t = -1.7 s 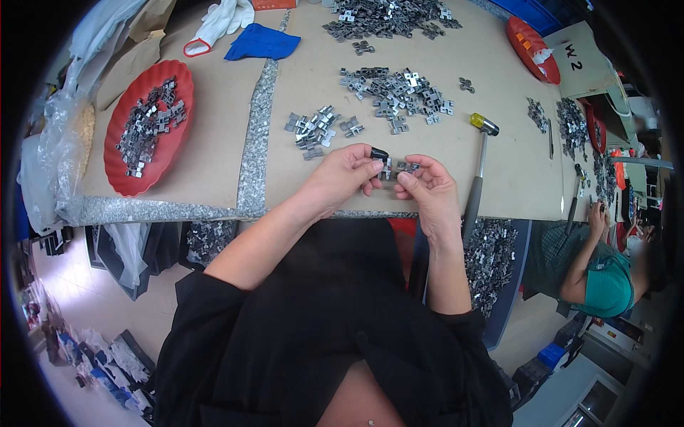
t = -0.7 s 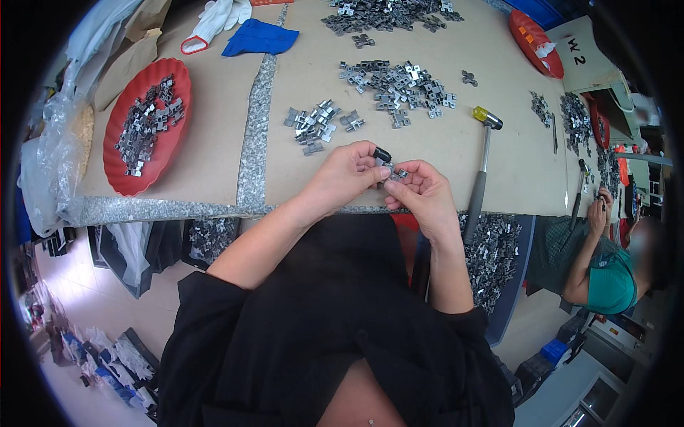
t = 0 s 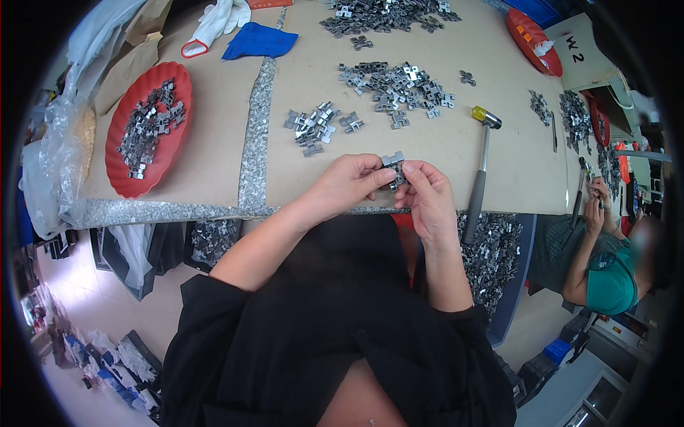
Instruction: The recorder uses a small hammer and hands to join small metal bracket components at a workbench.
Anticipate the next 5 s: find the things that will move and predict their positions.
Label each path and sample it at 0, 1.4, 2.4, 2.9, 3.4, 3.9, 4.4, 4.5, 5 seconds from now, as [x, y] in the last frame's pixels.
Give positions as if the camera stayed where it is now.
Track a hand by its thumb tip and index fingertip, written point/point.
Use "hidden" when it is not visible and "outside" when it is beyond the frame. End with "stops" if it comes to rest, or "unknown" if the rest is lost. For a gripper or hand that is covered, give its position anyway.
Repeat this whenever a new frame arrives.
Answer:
small hammer with yellow tip: [483, 167] [483, 167] [418, 203] [444, 196] [476, 183] [479, 173] stops
two-piece metal bracket: [393, 169] [380, 156] [386, 155] [386, 154] [385, 156] [402, 184] [216, 117] [178, 109] [178, 109]
left hand: [394, 176]/[387, 183] [376, 173]/[368, 150] [377, 171]/[370, 149] [376, 170]/[367, 149] [378, 171]/[366, 151] [385, 198]/[381, 171] [207, 147]/[185, 137] [281, 157]/[271, 145] [345, 151]/[346, 154]
right hand: [411, 166]/[401, 170] [452, 178]/[455, 176] [430, 252]/[436, 241] [439, 254]/[445, 240] [469, 228]/[477, 220] [439, 190]/[441, 182] [402, 181]/[395, 182] [399, 183]/[392, 183] [410, 135]/[418, 127]

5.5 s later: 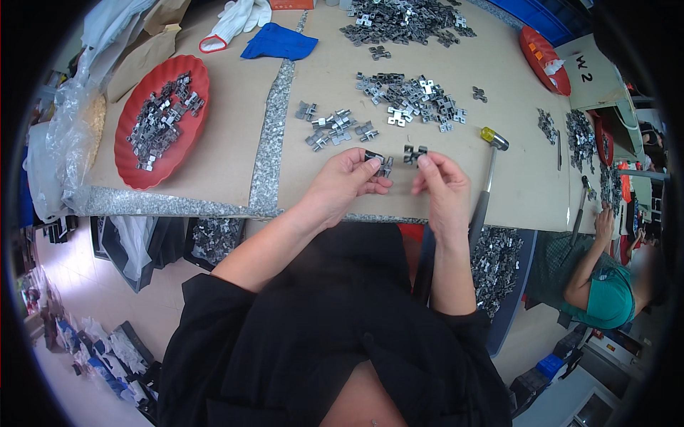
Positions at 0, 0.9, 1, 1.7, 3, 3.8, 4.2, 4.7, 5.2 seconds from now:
metal bracket with hinge barrel: [383, 165] [386, 174] [386, 174] [381, 172] [393, 181] [396, 178] [416, 157] [395, 168] [395, 169]
flat notched metal bracket: [415, 155] [400, 175] [400, 175] [396, 179] [399, 197] [403, 192] [410, 169] stops
left hand: [380, 161]/[385, 165] [383, 169]/[383, 171] [383, 169]/[383, 171] [389, 180]/[386, 171] [396, 189]/[393, 194] [397, 186]/[393, 193] [407, 189]/[388, 176] [389, 182]/[382, 161] [389, 183]/[383, 163]
right hand: [422, 161]/[419, 159] [404, 174]/[402, 182] [404, 174]/[402, 182] [399, 178]/[400, 178] [407, 178]/[403, 183] [412, 175]/[409, 179] [425, 168]/[420, 168] [436, 184]/[432, 190] [481, 232]/[488, 225]

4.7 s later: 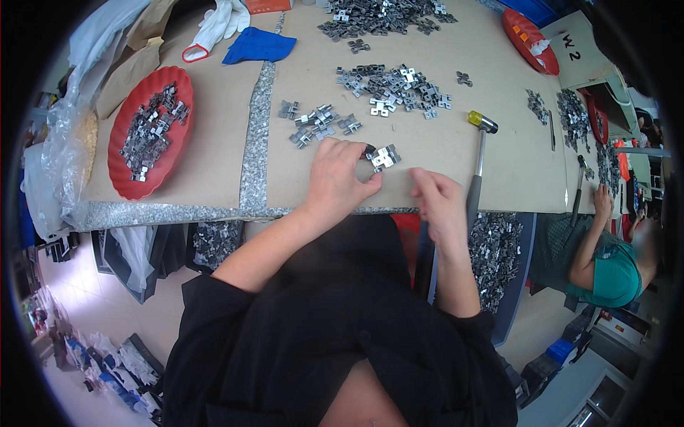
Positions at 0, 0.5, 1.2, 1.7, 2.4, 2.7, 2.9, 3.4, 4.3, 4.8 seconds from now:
small hammer with yellow tip: [479, 172] [484, 183] [417, 200] [434, 201] [474, 177] [471, 171] [472, 174] stops
metal bracket with hinge barrel: [381, 159] [381, 160] [384, 160] [344, 141] [281, 115] [171, 140] [171, 140] [171, 140] hidden hidden
flat notched metal bracket: [390, 155] [391, 158] [393, 157] [354, 138] [289, 111] hidden hidden hidden hidden hidden
metal bracket with hinge barrel: [349, 125] [349, 125] [349, 125] [349, 125] [349, 125] [349, 125] [352, 134] [360, 158] [378, 160] [379, 163]
flat notched metal bracket: hidden hidden hidden hidden [376, 105] [376, 105] [376, 105] [379, 105] [404, 160] [392, 163]
right hand: [424, 172]/[421, 178] [475, 217]/[482, 210] [428, 244]/[431, 234] [434, 246]/[437, 233] [470, 205]/[485, 193] [469, 200]/[483, 188] [472, 200]/[485, 192] [389, 109]/[393, 97] [413, 154]/[412, 144] [398, 164]/[394, 155]

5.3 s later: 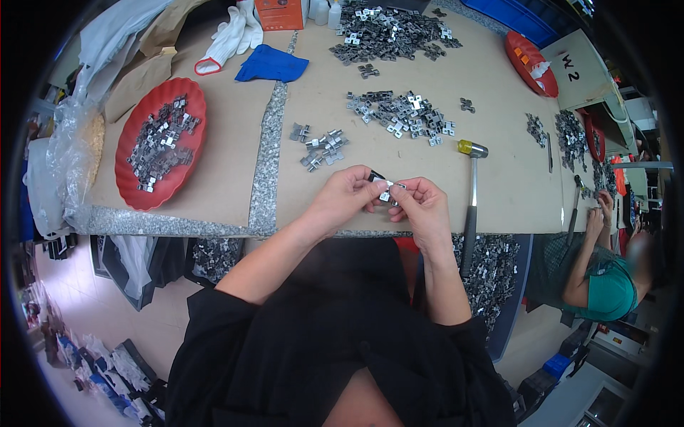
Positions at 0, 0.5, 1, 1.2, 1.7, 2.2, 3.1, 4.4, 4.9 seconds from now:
small hammer with yellow tip: [472, 203] [472, 203] [472, 203] [472, 203] [472, 203] [472, 203] [421, 220] [481, 198] [480, 197]
metal bracket with hinge barrel: [383, 190] [378, 192] [389, 183] [389, 189] [389, 189] [388, 177] [388, 180] [242, 124] hidden
flat notched metal bracket: [397, 192] [390, 207] [395, 198] [391, 203] [389, 203] [399, 174] [396, 179] [244, 113] hidden
left hand: [385, 187]/[383, 192] [389, 200]/[382, 187] [390, 195]/[383, 203] [388, 197]/[380, 206] [390, 198]/[383, 205] [387, 197]/[373, 173] [382, 194]/[376, 156] [258, 150]/[233, 136] [297, 145]/[303, 131]
right hand: [395, 189]/[396, 189] [392, 193]/[387, 195] [404, 182]/[395, 186] [400, 191]/[397, 194] [398, 193]/[397, 192] [432, 197]/[441, 189] [431, 264]/[438, 256] [470, 227]/[489, 215] [450, 217]/[460, 202]

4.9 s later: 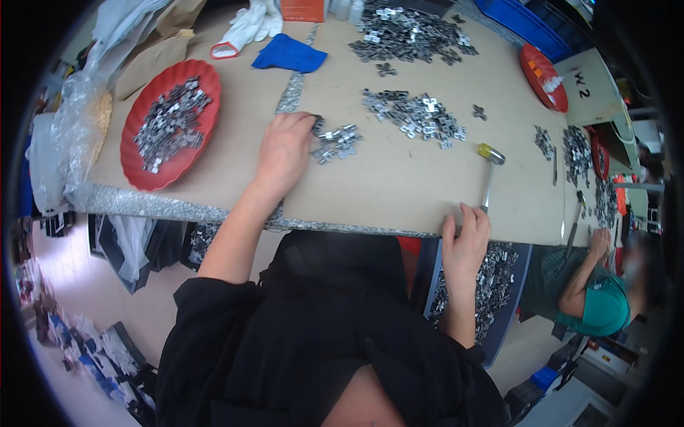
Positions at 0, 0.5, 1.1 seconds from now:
metal bracket with hinge barrel: [316, 124] [367, 166] [395, 183]
flat notched metal bracket: hidden [448, 143] [446, 174]
left hand: [310, 136]/[317, 122] [359, 156]/[370, 159] [396, 188]/[401, 180]
right hand: [456, 220]/[466, 206] [447, 148]/[456, 143] [467, 177]/[462, 167]

